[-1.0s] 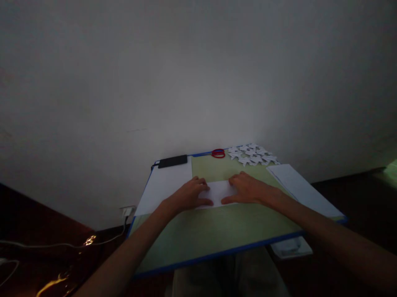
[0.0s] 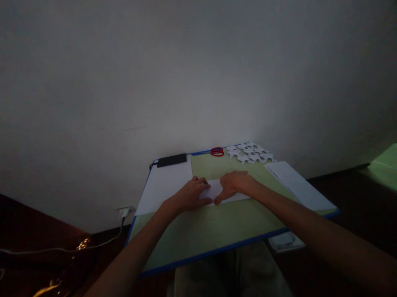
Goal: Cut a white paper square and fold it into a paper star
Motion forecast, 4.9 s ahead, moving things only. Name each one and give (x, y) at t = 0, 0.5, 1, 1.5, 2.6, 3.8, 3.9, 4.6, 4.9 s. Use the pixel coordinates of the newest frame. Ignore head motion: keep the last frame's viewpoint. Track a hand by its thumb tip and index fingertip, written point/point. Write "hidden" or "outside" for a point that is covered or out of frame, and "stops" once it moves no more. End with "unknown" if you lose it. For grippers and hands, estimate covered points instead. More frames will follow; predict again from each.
left hand: (211, 202)/(212, 190) (211, 204)/(212, 190) (212, 202)/(212, 190) (211, 202)/(212, 189) (212, 201)/(218, 196) (215, 211)/(215, 212) (212, 212)/(213, 213) (199, 213)/(198, 218) (195, 215)/(195, 219)
right hand: (214, 206)/(223, 186) (219, 205)/(222, 180) (231, 203)/(229, 174) (250, 201)/(245, 169) (238, 209)/(226, 202) stops

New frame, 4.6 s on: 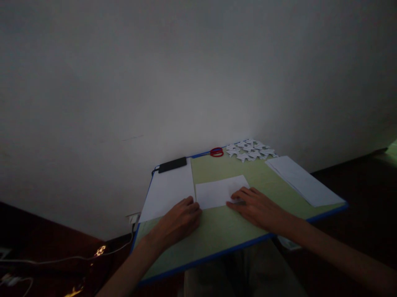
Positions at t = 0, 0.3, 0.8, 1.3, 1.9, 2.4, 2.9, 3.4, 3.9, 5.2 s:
folded white paper sheet: (223, 191) (222, 191) (221, 191) (219, 191) (221, 193) (220, 193) (221, 194) (221, 192) (222, 192) (203, 171)
left hand: (199, 217)/(199, 222) (196, 219)/(196, 223) (208, 216)/(210, 205) (227, 222)/(222, 208) (227, 223)/(222, 208) (227, 223)/(221, 208) (227, 223)/(222, 208) (225, 222)/(221, 208) (205, 212)/(208, 199) (200, 169)/(198, 172)
right hand: (239, 208)/(226, 204) (239, 209)/(226, 204) (239, 210)/(226, 205) (227, 207)/(224, 208) (231, 207)/(229, 208) (236, 206)/(233, 207) (249, 203)/(245, 205) (253, 201)/(245, 199) (242, 195)/(240, 197) (204, 168)/(204, 162)

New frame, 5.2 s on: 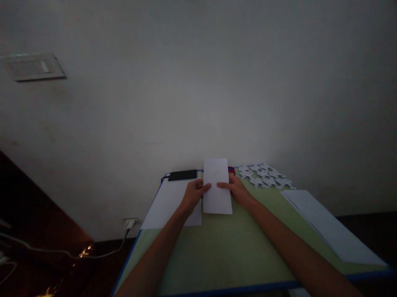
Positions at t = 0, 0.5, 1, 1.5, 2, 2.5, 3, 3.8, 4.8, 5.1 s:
left hand: (214, 184)/(210, 186) (210, 183)/(209, 182) (202, 183)/(204, 180) (201, 174)/(205, 180) (209, 176)/(206, 176) (211, 177)/(209, 178) (212, 177)/(209, 178) (205, 172)/(208, 177) (200, 174)/(201, 180) (201, 175)/(200, 181)
right hand: (217, 184)/(218, 177) (222, 181)/(219, 177) (225, 189)/(214, 181) (219, 179)/(217, 179) (219, 175)/(217, 174) (222, 173)/(221, 172) (222, 173)/(222, 174) (224, 172)/(224, 174) (221, 174)/(221, 176) (221, 175)/(220, 177)

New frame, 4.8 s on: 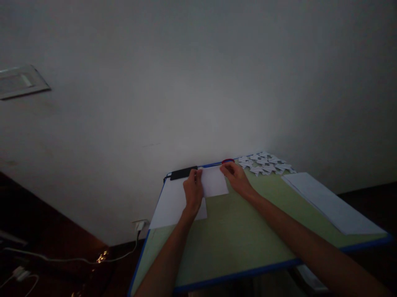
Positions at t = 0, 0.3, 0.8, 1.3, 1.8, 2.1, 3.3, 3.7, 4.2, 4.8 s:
folded white paper sheet: (214, 181) (214, 182) (209, 180) (213, 170) (216, 174) (216, 176) (210, 181) (212, 179) (219, 195) (221, 190)
left hand: (200, 170)/(201, 176) (201, 170)/(201, 177) (198, 171)/(200, 178) (203, 168)/(202, 167) (207, 170)/(206, 173) (205, 169)/(205, 169) (196, 167)/(200, 173) (199, 169)/(201, 174) (211, 177)/(210, 179) (215, 177)/(213, 180)
right hand: (220, 168)/(221, 169) (220, 168)/(220, 170) (218, 177)/(215, 176) (221, 166)/(223, 172) (224, 163)/(222, 168) (223, 165)/(222, 171) (220, 169)/(220, 177) (223, 168)/(223, 175) (216, 174)/(215, 171) (218, 175)/(216, 170)

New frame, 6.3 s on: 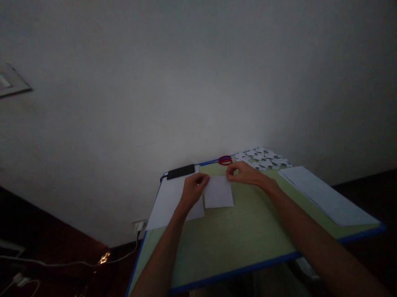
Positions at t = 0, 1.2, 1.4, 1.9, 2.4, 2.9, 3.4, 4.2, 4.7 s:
folded white paper sheet: (218, 191) (218, 199) (218, 198) (222, 190) (224, 187) (222, 185) (221, 184) (223, 186) (221, 192)
right hand: (229, 177)/(228, 178) (210, 179)/(211, 181) (211, 178)/(211, 181) (216, 171)/(216, 174) (220, 168)/(219, 171) (222, 167)/(221, 170) (223, 165)/(224, 167) (221, 165)/(222, 168) (216, 170)/(222, 178)

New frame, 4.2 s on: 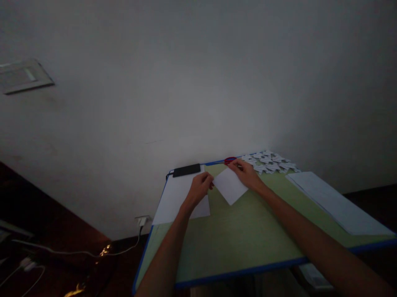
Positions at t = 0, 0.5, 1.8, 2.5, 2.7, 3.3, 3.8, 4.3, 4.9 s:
folded white paper sheet: (230, 186) (228, 192) (227, 194) (222, 188) (221, 190) (219, 188) (221, 185) (223, 182) (226, 176)
left hand: (213, 177)/(213, 184) (219, 179)/(215, 185) (218, 178)/(215, 183) (210, 170)/(208, 180) (210, 171)/(209, 180) (207, 170)/(208, 176) (207, 171)/(208, 179) (192, 177)/(194, 168) (231, 192)/(223, 172)
right hand: (229, 165)/(229, 168) (224, 170)/(229, 178) (224, 168)/(227, 179) (220, 174)/(222, 179) (218, 176)/(220, 181) (219, 176)/(216, 174) (222, 174)/(220, 172) (225, 171)/(223, 169) (229, 167)/(227, 167)

